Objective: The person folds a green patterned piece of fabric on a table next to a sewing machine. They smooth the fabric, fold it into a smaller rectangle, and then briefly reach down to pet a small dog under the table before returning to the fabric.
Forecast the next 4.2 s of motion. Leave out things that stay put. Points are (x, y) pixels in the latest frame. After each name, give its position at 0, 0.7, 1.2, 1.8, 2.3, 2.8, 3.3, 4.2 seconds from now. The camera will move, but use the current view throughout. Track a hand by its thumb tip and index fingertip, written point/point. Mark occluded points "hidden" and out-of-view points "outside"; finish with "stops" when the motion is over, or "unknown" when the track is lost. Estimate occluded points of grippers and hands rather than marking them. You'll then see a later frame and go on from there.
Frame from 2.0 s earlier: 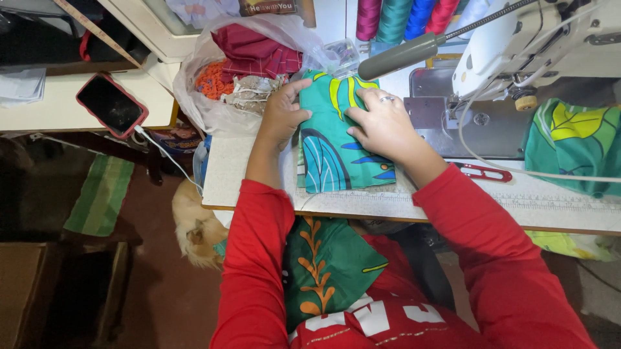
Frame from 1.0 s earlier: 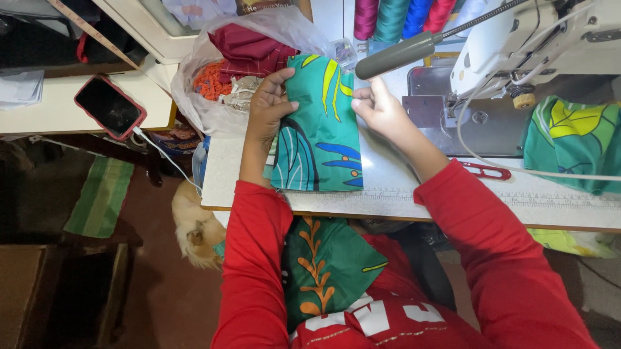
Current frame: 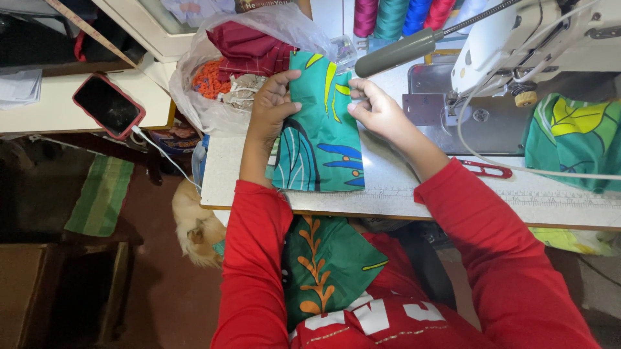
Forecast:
green patterned fabric with yellow leaves and blue wing print: (319, 124) (322, 126) (322, 128) (324, 130) (325, 131) stops
left hand: (302, 105)/(296, 71) (306, 109)/(306, 75) (310, 111)/(311, 77) (310, 111)/(314, 82) (309, 112)/(313, 84) (309, 114)/(313, 87) (311, 115)/(316, 89) (312, 117)/(318, 92)
right hand: (348, 106)/(350, 83) (345, 108)/(343, 90) (343, 114)/(340, 100) (342, 118)/(338, 103) (340, 120)/(337, 103) (339, 120)/(336, 105) stops

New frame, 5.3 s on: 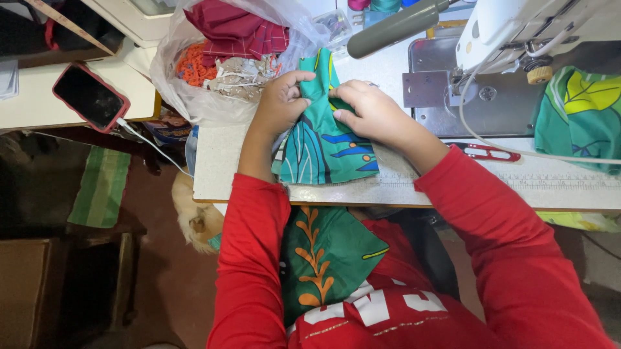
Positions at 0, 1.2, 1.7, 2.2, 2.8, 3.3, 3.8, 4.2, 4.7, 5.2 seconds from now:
green patterned fabric with yellow leaves and blue wing print: (323, 120) (328, 115) (355, 113) (345, 117) stops
left hand: (305, 103)/(312, 76) (284, 91)/(286, 63) (297, 94)/(294, 73) (293, 91)/(292, 71) (297, 107)/(290, 76) (294, 103)/(288, 72) (287, 109)/(296, 85) (288, 111)/(297, 82) (294, 109)/(297, 78) (293, 106)/(296, 79)
right hand: (334, 112)/(329, 94) (363, 89)/(356, 82) (391, 79)/(373, 63) (323, 127)/(319, 97) (324, 122)/(328, 107) (314, 166)/(317, 159) (308, 176)/(313, 165) (317, 163)/(309, 160) (313, 158)/(314, 158) (311, 164)/(312, 162)

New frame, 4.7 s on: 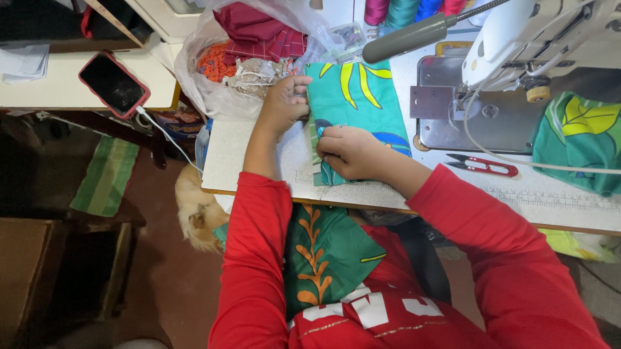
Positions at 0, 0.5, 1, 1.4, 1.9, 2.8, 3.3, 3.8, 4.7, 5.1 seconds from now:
left hand: (308, 110)/(314, 81) (308, 106)/(313, 82) (310, 109)/(310, 79) (311, 111)/(310, 79) (312, 112)/(311, 80) (311, 111)/(318, 86) (312, 111)/(320, 89) stops
right hand: (323, 157)/(324, 157) (321, 162)/(322, 160) (321, 163)/(321, 160) (321, 164)/(321, 160) (322, 165)/(321, 159) (325, 150)/(327, 145) stops

